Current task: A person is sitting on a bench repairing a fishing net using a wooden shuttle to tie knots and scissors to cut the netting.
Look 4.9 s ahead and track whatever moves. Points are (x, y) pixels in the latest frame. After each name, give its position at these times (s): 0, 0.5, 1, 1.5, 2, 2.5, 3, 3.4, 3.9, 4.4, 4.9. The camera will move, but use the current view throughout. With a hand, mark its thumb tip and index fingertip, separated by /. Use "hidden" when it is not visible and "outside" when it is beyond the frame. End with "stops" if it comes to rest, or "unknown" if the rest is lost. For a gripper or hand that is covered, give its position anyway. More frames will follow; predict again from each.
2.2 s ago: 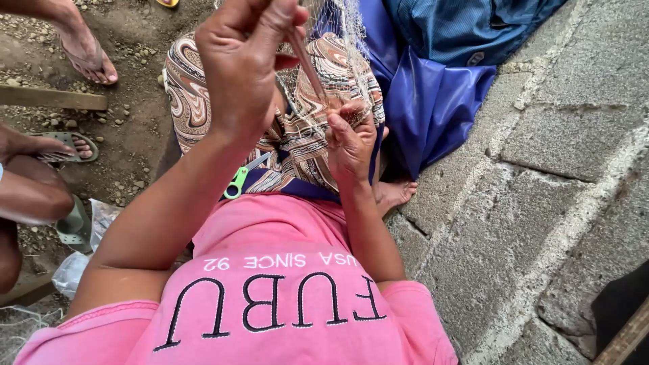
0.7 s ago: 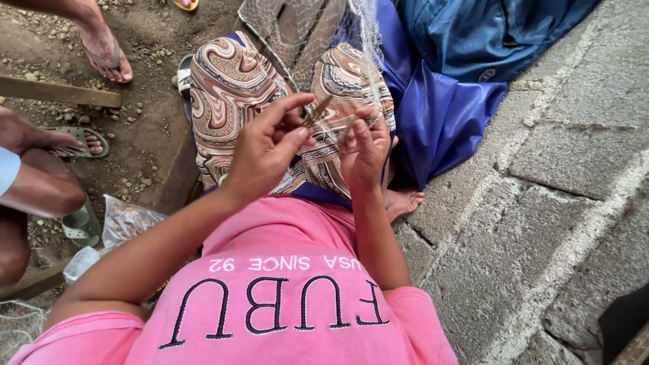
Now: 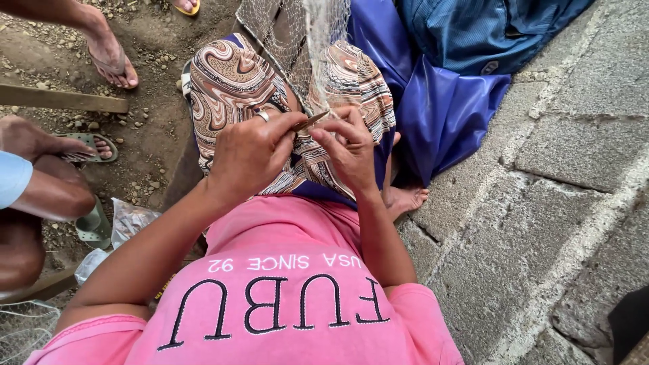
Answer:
wooden netting shuttle: (306, 123) (295, 121) (296, 122) (295, 125) (280, 125) (289, 126) (300, 129) (302, 134) (298, 133) (288, 125) (301, 128)
white fishing net: (302, 46) (303, 49) (300, 51) (309, 52) (310, 56) (313, 54) (316, 53) (317, 52) (315, 49) (306, 46) (303, 51)
left hand: (291, 134)/(304, 118) (278, 129)/(293, 116) (275, 133)/(292, 118) (267, 132)/(284, 123) (260, 130)/(276, 123) (269, 131)/(284, 122) (276, 135)/(289, 132) (293, 151)/(305, 145) (299, 150)/(304, 136) (294, 116)/(288, 93) (290, 91)/(299, 80)
right hand: (311, 133)/(310, 129) (321, 143)/(313, 133) (313, 128)/(309, 137) (328, 127)/(337, 149) (325, 132)/(319, 133) (348, 107)/(337, 115) (348, 95)/(337, 105) (342, 86)/(329, 97) (341, 80)/(328, 87) (325, 112)/(324, 125) (307, 151)/(320, 150)

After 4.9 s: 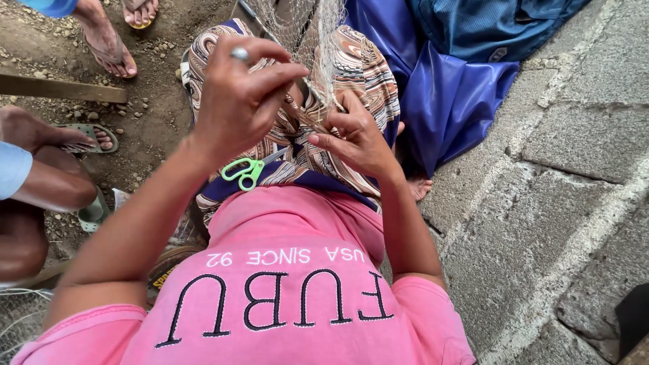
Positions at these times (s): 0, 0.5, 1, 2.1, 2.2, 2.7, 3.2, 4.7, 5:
wooden netting shuttle: (304, 117) (314, 137) (292, 131) (321, 88) (320, 86) (318, 98) (319, 95) (311, 200) (361, 205)
white fishing net: (306, 35) (309, 31) (307, 38) (313, 31) (312, 26) (311, 32) (316, 28) (336, 51) (336, 53)
left hand: (293, 78)/(302, 67) (304, 135)/(300, 132) (296, 118)/(302, 124) (309, 94)/(310, 62) (308, 85)/(315, 42) (310, 76)/(299, 79) (331, 132)/(327, 70) (299, 205)/(318, 192) (356, 216)/(373, 207)
right hand: (310, 140)/(324, 140) (313, 156)/(334, 149) (321, 135)/(313, 124) (330, 111)/(332, 107) (331, 110)/(329, 106) (326, 118)/(325, 109) (334, 128)/(325, 120) (390, 100)/(381, 101) (395, 106)/(386, 105)

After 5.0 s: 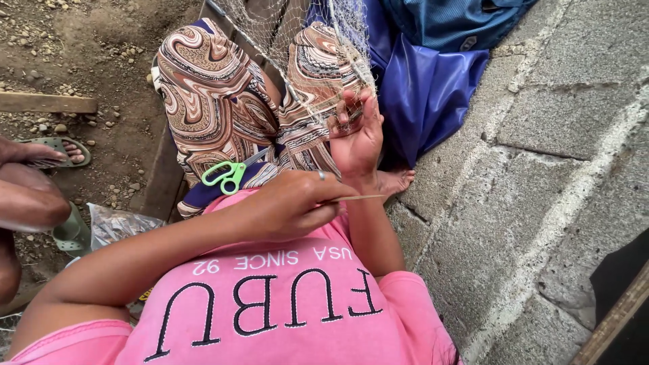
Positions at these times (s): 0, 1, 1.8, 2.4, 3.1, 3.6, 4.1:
wooden netting shuttle: (345, 199) (334, 83) (314, 117) (322, 111) (305, 177) (299, 202) (320, 213)
white fishing net: (309, 49) (306, 40) (298, 39) (279, 15) (265, 37) (271, 44) (279, 42)
left hand: (340, 210)/(357, 200) (306, 79)/(341, 63) (290, 111)/(307, 106) (314, 113)/(323, 107) (254, 212)/(264, 189) (291, 209)/(308, 202) (317, 231)/(348, 224)
right hand: (372, 99)/(363, 98) (353, 106)/(355, 106) (338, 114)/(337, 105) (313, 103)/(316, 90) (281, 107)/(291, 92) (288, 111)/(298, 95) (308, 112)/(313, 94)

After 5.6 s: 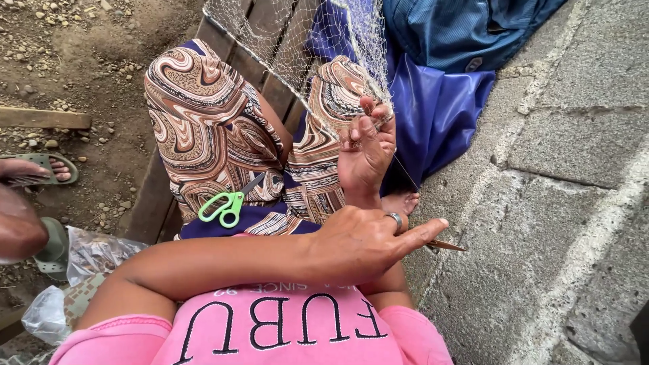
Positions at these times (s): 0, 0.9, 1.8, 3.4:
wooden netting shuttle: (438, 244) (428, 262) (423, 203) (331, 135)
left hand: (396, 237)/(438, 221) (388, 265)/(436, 239) (384, 207)/(420, 184) (315, 144)/(325, 131)
right hand: (365, 118)/(377, 115) (383, 95)/(367, 97) (392, 116)/(391, 112) (356, 119)/(352, 116)

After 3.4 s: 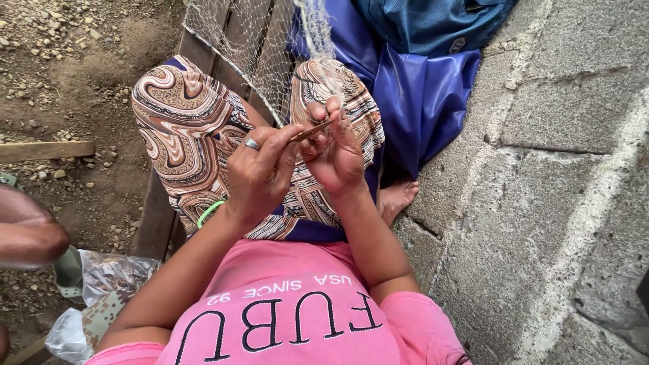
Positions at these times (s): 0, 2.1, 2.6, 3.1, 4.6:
wooden netting shuttle: (309, 132) hidden hidden hidden (489, 239)
white fishing net: (274, 49) (269, 39) (270, 41) (272, 43) (286, 43)
right hand: (336, 113)/(333, 111) (306, 127)/(319, 103) (302, 129)/(316, 98) (306, 128)/(319, 95) (336, 128)/(350, 115)

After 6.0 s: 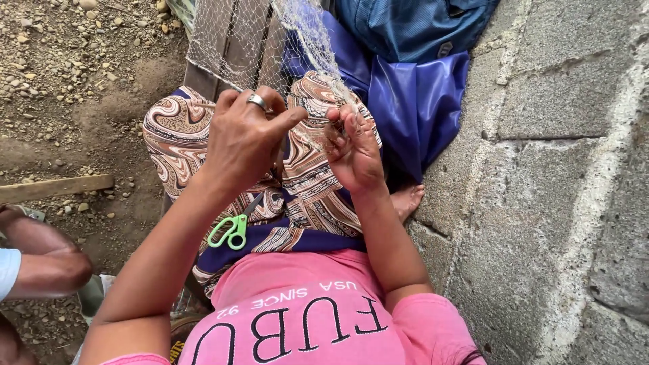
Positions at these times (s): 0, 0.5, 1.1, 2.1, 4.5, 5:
wooden netting shuttle: (253, 112) (306, 123) (303, 125) (301, 120) hidden hidden
white fishing net: (274, 51) (266, 46) (262, 50) (260, 50) (266, 65) (267, 61)
left hand: (282, 116)/(301, 115) (297, 118)/(301, 114) (337, 178)/(346, 187) (294, 131)/(296, 94) unknown
right hand: (350, 115)/(344, 117) (335, 119)/(332, 122) (320, 116)/(317, 118) (314, 119)/(314, 119) (321, 117)/(319, 116) (304, 132)/(315, 119)

